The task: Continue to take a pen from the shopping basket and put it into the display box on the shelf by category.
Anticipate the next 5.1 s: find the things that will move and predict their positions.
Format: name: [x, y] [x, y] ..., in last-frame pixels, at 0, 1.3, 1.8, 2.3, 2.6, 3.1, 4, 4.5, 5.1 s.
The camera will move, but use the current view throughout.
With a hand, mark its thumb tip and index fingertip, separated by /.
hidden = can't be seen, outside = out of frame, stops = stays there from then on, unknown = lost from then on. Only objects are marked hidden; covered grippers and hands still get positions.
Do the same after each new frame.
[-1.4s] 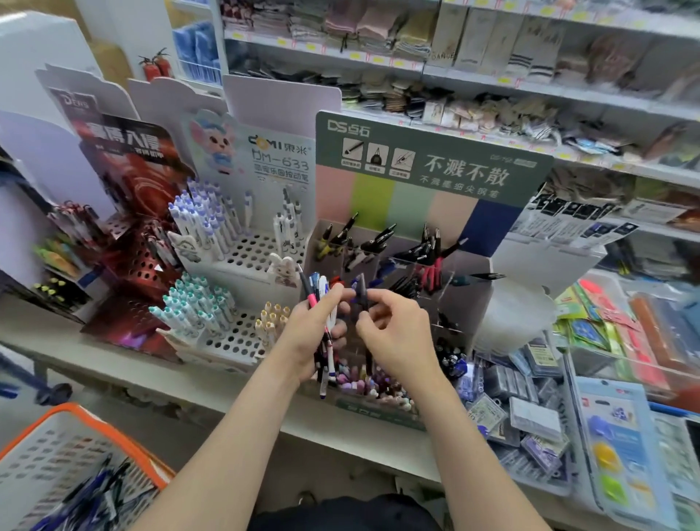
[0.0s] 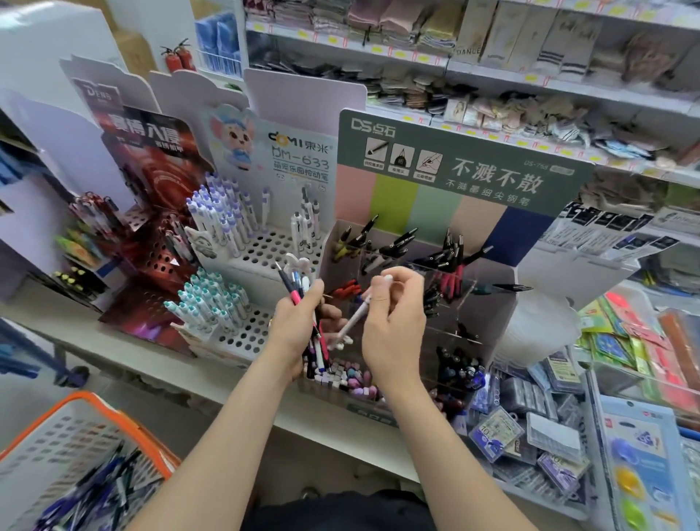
bunch of mixed pens with pink grips: [310, 320] [297, 352] [296, 340] [341, 321] [351, 321] [357, 316] [407, 309] [426, 314] [420, 311]
black pen: hidden hidden [306, 331] [393, 293] [411, 281] hidden hidden hidden hidden
light blue pen: hidden hidden [297, 304] [346, 291] [358, 291] [370, 284] [413, 306] [438, 306] [439, 309]
left hand: [321, 283]/[331, 306] [313, 316]/[323, 335] [310, 312]/[321, 334] [359, 290]/[367, 308] [366, 292]/[378, 301] [377, 289]/[393, 306] [415, 286]/[428, 289] [440, 290]/[448, 291] [434, 312]/[444, 302]
right hand: [383, 279]/[380, 278] [371, 281]/[379, 270] [333, 314]/[323, 323] [440, 257]/[439, 254] [430, 279]/[431, 271] [379, 290]/[378, 285] [529, 243]/[526, 233] [453, 280]/[450, 277] [531, 299]/[523, 288]

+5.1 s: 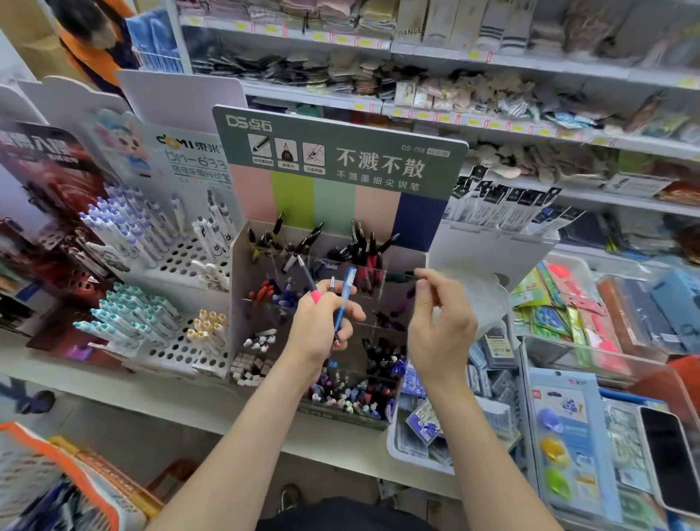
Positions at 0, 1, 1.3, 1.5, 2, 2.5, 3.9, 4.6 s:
bunch of mixed pens with pink grips: [328, 307] [333, 319] [291, 305] [288, 313] [299, 320] [322, 301] hidden hidden
light blue pen: [342, 303] [356, 317] [341, 317] [335, 330] [322, 359] hidden hidden hidden
black pen with purple grip: hidden hidden hidden hidden [313, 319] [397, 304] hidden hidden
left hand: [341, 306]/[352, 295] [353, 314]/[379, 313] [304, 305]/[320, 294] [300, 312]/[301, 301] [315, 319]/[326, 326] [336, 316]/[348, 313] [355, 279]/[362, 253] [272, 333]/[289, 336]
right hand: [429, 284]/[422, 274] [371, 286]/[368, 288] [353, 305]/[354, 297] [324, 343]/[320, 333] [326, 301]/[323, 293] [421, 293]/[421, 285] [380, 248]/[380, 228] [296, 378]/[287, 380]

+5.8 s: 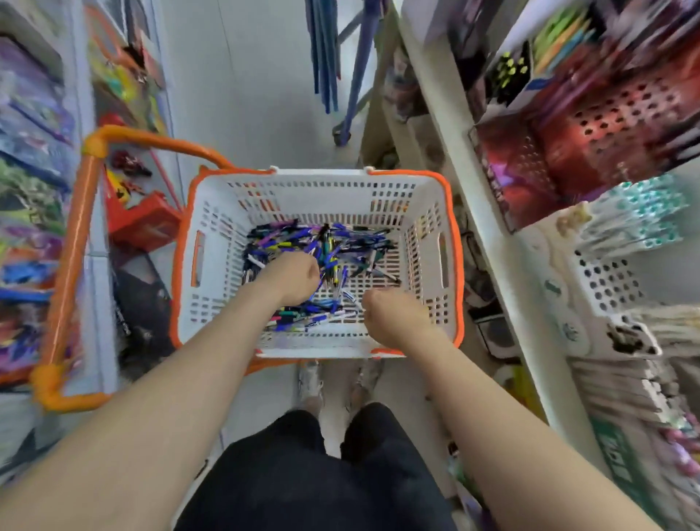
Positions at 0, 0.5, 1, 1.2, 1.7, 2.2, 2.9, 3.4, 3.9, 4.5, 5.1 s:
bunch of blue, white and black pens: hidden hidden hidden hidden [373, 254] [346, 254] [340, 241] [353, 226] [389, 219] [379, 211] [463, 278]
left hand: [307, 278]/[306, 291] [315, 276]/[320, 255] [315, 273]/[319, 244] [315, 274]/[319, 253] [322, 278]/[323, 264] [347, 282]/[331, 285] [367, 238]/[361, 250] [371, 215]/[369, 215] [420, 236]/[416, 207] [419, 216]/[410, 202] [501, 268]/[507, 255]
right hand: [376, 309]/[374, 307] [383, 273]/[367, 228] [358, 265]/[366, 233] [364, 260]/[368, 234] [373, 264]/[369, 260] [360, 283]/[370, 283] [338, 287]/[348, 251] [377, 265]/[348, 264] [397, 222]/[379, 208] [399, 219]/[367, 207] [520, 261]/[505, 240]

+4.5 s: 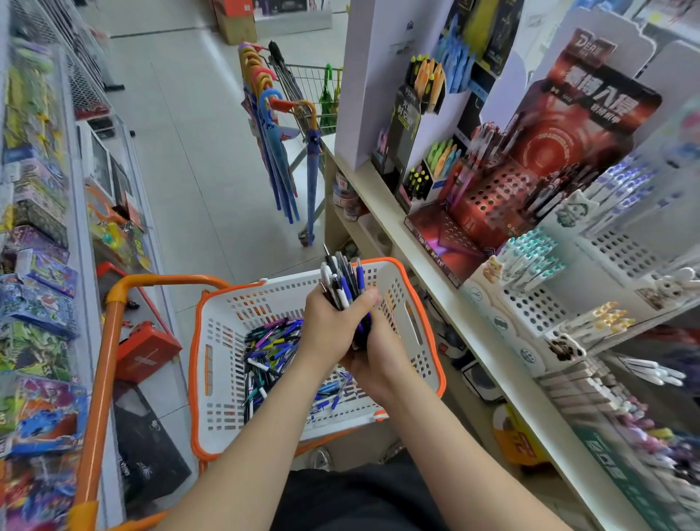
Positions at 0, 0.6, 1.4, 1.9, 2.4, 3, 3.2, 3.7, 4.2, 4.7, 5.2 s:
bunch of blue, white and black pens: [348, 296] [416, 328] [575, 444] [626, 482] [649, 496] [641, 516] [640, 499] [608, 439] [660, 459] [685, 435] outside
clear pen with blue grip: hidden hidden hidden hidden hidden hidden hidden hidden [681, 491] outside outside
left hand: [375, 293]/[367, 285] [436, 315]/[440, 305] [586, 434]/[598, 426] [656, 491]/[670, 485] [677, 512]/[694, 498] [683, 516]/outside [689, 484]/[698, 502] [659, 410]/[641, 423] outside outside outside
right hand: [363, 298]/[339, 295] [446, 307]/[435, 296] [607, 419]/[588, 418] [663, 430]/[647, 413] [666, 446]/[665, 412] [633, 434]/[625, 438] [688, 393]/[672, 397] [645, 496]/[642, 484] outside/[680, 426] outside outside

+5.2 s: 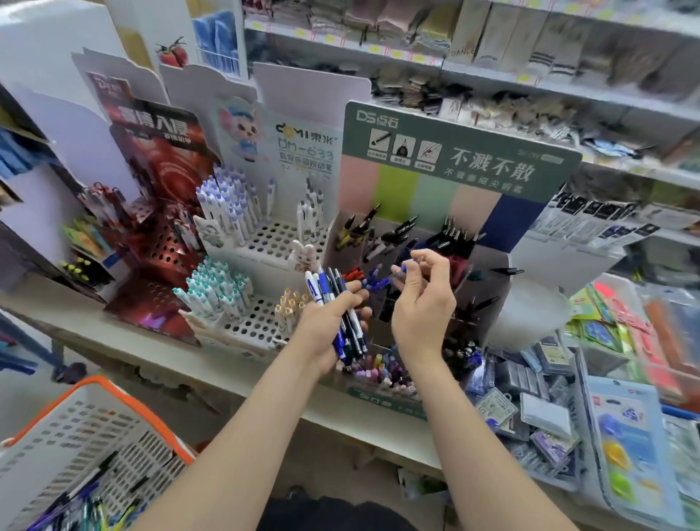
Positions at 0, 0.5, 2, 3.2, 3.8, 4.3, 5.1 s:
bunch of blue, white and black pens: [338, 314] [338, 313] [331, 304] [353, 287] [355, 291] [349, 305] [344, 304]
clear pen with blue grip: hidden hidden hidden hidden [372, 284] [408, 276] hidden
left hand: [361, 300]/[363, 287] [360, 297]/[360, 289] [352, 290]/[349, 283] [373, 273]/[368, 264] [375, 273]/[380, 270] [371, 289]/[375, 292] [361, 289]/[369, 289]
right hand: [416, 264]/[413, 256] [401, 281]/[398, 275] [376, 288]/[371, 271] [439, 204]/[441, 191] [394, 244]/[388, 233] [427, 252]/[424, 241] [375, 261]/[370, 260]

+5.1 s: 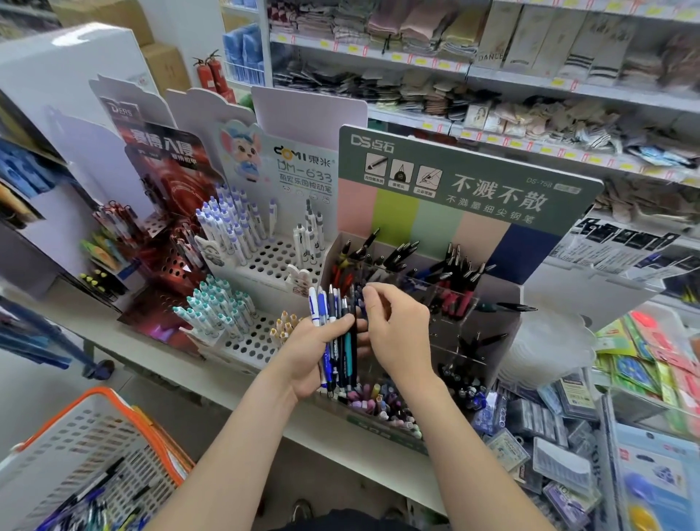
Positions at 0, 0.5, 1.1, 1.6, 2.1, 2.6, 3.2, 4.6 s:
bunch of blue, white and black pens: [335, 335] [356, 337] [361, 339] [358, 337] [361, 334] [405, 338] [454, 350] [464, 350]
slim black pen: [354, 328] [443, 285] hidden hidden hidden hidden hidden hidden
black pen with teal grip: hidden hidden hidden hidden [393, 339] [523, 295] hidden hidden
black pen with teal grip: hidden hidden hidden hidden [380, 337] [426, 344] [476, 351] hidden
left hand: [353, 320]/[364, 320] [380, 325]/[383, 320] [377, 339]/[387, 326] [374, 333]/[385, 322] [382, 323]/[393, 319] [427, 323]/[433, 321] [487, 343]/[504, 341] [497, 341]/[497, 336]
right hand: [369, 292]/[365, 289] [466, 280]/[460, 269] [407, 325]/[396, 295] [415, 329]/[407, 311] [410, 298]/[401, 298] [563, 296]/[564, 288] [480, 320]/[479, 309] [509, 314]/[512, 298]

